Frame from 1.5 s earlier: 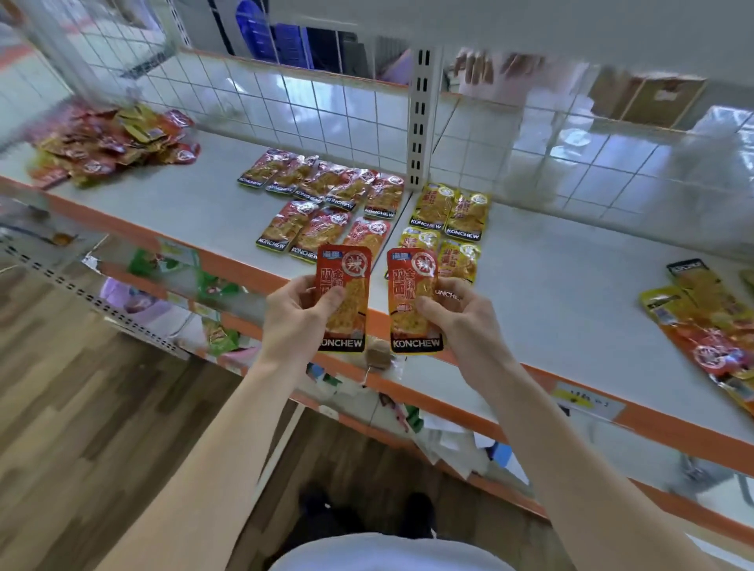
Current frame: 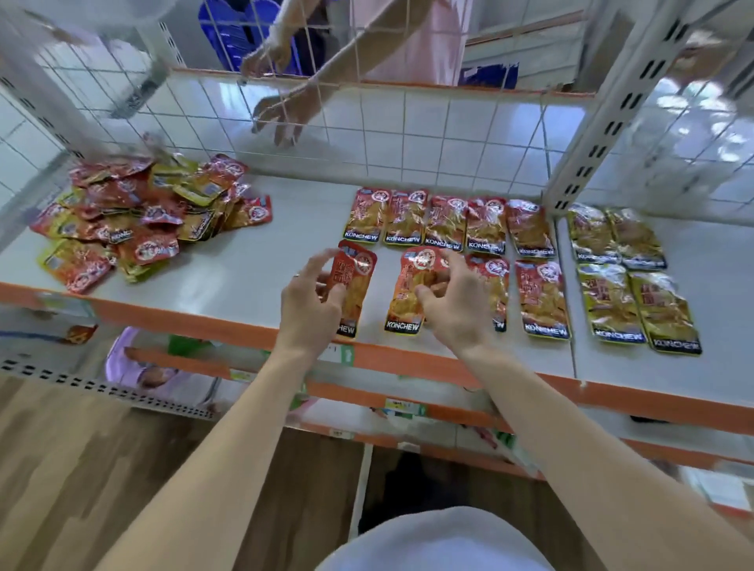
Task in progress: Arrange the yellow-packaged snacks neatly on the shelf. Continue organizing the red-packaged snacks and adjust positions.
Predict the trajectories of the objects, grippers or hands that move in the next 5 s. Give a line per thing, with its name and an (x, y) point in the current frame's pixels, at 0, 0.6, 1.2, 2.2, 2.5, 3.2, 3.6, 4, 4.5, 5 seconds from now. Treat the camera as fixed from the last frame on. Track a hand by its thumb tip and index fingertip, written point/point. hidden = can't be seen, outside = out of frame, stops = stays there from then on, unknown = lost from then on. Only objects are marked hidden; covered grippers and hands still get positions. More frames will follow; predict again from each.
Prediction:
red snack packet: (349, 288) (351, 284) (353, 275) (352, 271) stops
red snack packet: (413, 290) (395, 286) (402, 277) stops
red snack packet: hidden hidden hidden hidden hidden (77, 197) (97, 208) (64, 202) outside (115, 208)
red snack packet: hidden hidden hidden hidden hidden (80, 172) (88, 177) (67, 155) (82, 189) (185, 219)
left hand: (341, 282)/(339, 249) (355, 302)/(358, 275) (373, 301)/(384, 273) (234, 259)/(217, 220) (104, 259)/(69, 221) (44, 201)/(46, 209) (68, 195)/(55, 181) (45, 203)/(30, 186) outside (111, 220)/(84, 195)
right hand: (416, 283)/(440, 244) (398, 303)/(407, 273) (432, 303)/(432, 274) (279, 248)/(283, 219) (148, 247)/(152, 211) (89, 183)/(90, 151) (109, 188)/(104, 173) (82, 159)/(79, 154) (87, 210)/(96, 185) (197, 218)/(205, 214)

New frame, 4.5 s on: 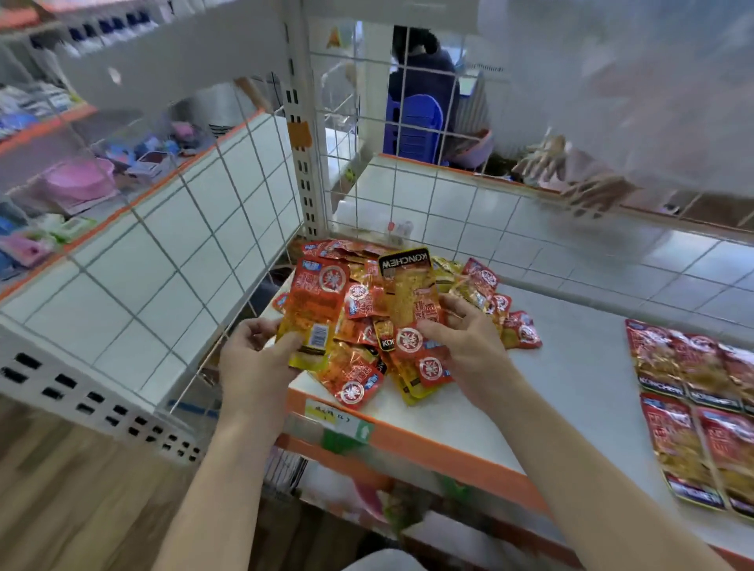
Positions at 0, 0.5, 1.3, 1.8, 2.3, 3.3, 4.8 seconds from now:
red snack packet: (312, 312) (506, 351) outside (691, 454) (617, 351) (609, 348) (614, 344)
red snack packet: (411, 303) (605, 385) outside outside (692, 450) (622, 433) (628, 426)
left hand: (301, 335)/(276, 333) (498, 365)/(477, 332) outside (690, 463)/(689, 454) (619, 348)/(613, 341) (606, 365)/(610, 348) (624, 454)/(624, 426)
right hand: (414, 327)/(425, 300) (638, 393)/(619, 379) outside outside (696, 433)/(701, 426) (630, 436)/(637, 407) (681, 480)/(672, 440)

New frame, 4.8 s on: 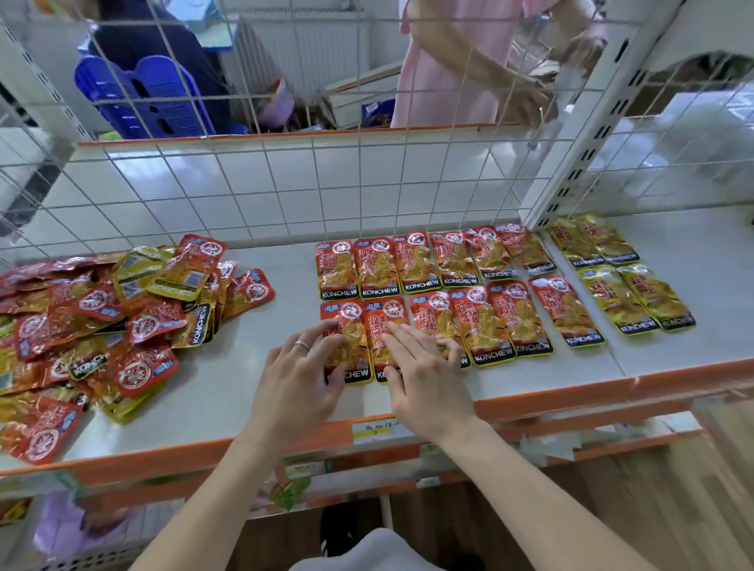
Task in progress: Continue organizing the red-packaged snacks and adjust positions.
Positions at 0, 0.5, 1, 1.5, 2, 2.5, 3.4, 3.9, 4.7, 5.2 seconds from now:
left hand: (343, 368)/(342, 342) (338, 358)/(333, 338) (516, 368)/(500, 317) outside/(753, 351) outside outside outside outside outside outside
right hand: (388, 368)/(382, 336) (383, 362)/(385, 318) (563, 360)/(575, 298) outside outside outside outside outside outside outside

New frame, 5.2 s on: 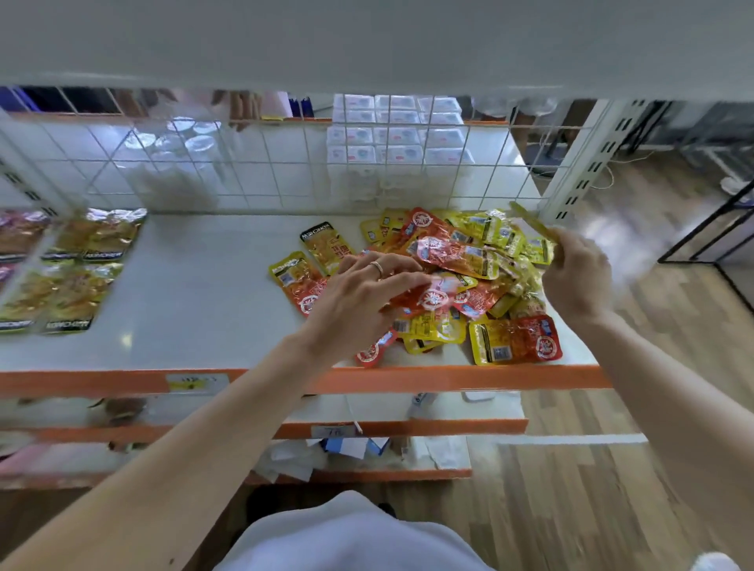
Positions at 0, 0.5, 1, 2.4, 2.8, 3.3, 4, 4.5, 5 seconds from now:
red snack packet: (412, 294) (236, 304) (37, 347) outside outside outside outside outside outside
yellow snack packet: (533, 223) (337, 280) (211, 308) (151, 305) (151, 279) (157, 235) stops
left hand: (406, 300)/(423, 273) (245, 298)/(251, 285) (90, 338)/(88, 321) (12, 305)/(14, 295) (18, 299)/(18, 287) outside outside outside outside
right hand: (564, 258)/(550, 230) (352, 278)/(346, 274) (196, 315)/(214, 305) (122, 320)/(155, 302) (121, 308)/(139, 282) (134, 261)/(148, 244) outside outside outside

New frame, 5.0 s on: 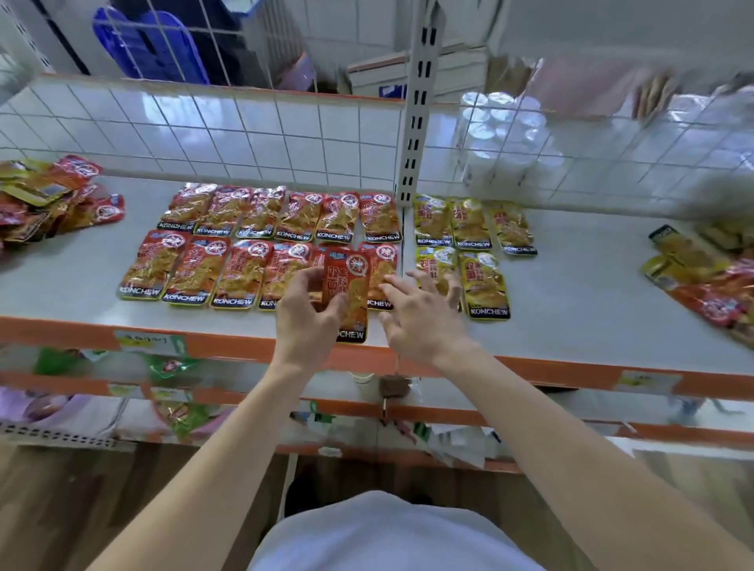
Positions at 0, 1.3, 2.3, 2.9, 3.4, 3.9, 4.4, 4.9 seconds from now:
red snack packet: (345, 294) (374, 307) stops
red snack packet: hidden hidden outside outside outside outside (734, 287) (612, 312)
yellow snack packet: hidden hidden hidden outside outside outside outside (661, 297)
left hand: (343, 291)/(324, 266) (387, 311)/(376, 290) (679, 350)/(681, 295) (727, 373)/outside outside outside (710, 277)/(716, 261) (594, 301)/(592, 286)
right hand: (382, 309)/(378, 280) (442, 310)/(451, 273) outside outside outside outside outside (675, 270)/(670, 271)

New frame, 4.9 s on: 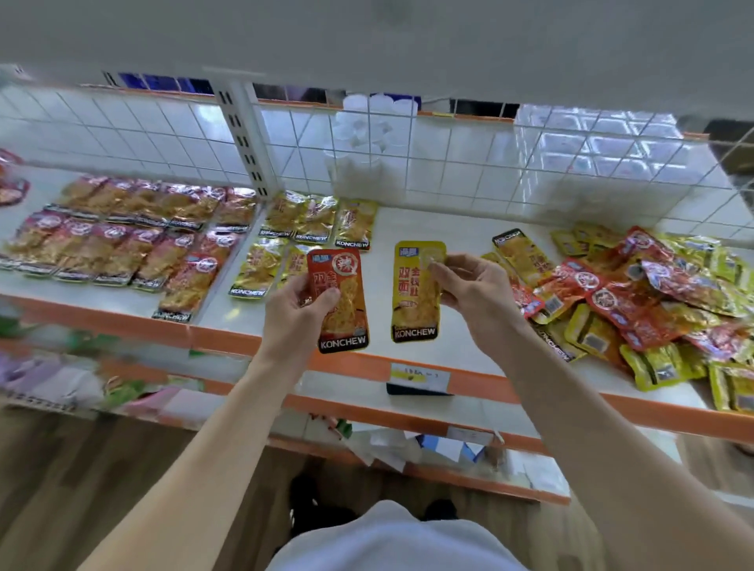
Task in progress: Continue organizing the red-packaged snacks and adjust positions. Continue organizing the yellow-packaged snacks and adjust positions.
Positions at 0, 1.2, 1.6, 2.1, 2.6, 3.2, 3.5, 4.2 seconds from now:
red snack packet: (338, 299) (224, 281) (222, 290) (141, 295) (128, 267) (138, 275) stops
yellow snack packet: (418, 291) (348, 284) stops
left hand: (337, 289)/(337, 275) (241, 274)/(234, 260) (228, 280)/(227, 263) (144, 285)/(134, 261) (133, 262)/(127, 220) (140, 269)/(172, 242) (143, 269)/(170, 242) (149, 270)/(172, 244)
right hand: (427, 265)/(428, 266) (328, 300)/(345, 271) (316, 291)/(329, 264) (222, 295)/(235, 264) (171, 275)/(189, 248) (176, 279)/(195, 250) (173, 278)/(194, 250) (180, 261)/(197, 234)

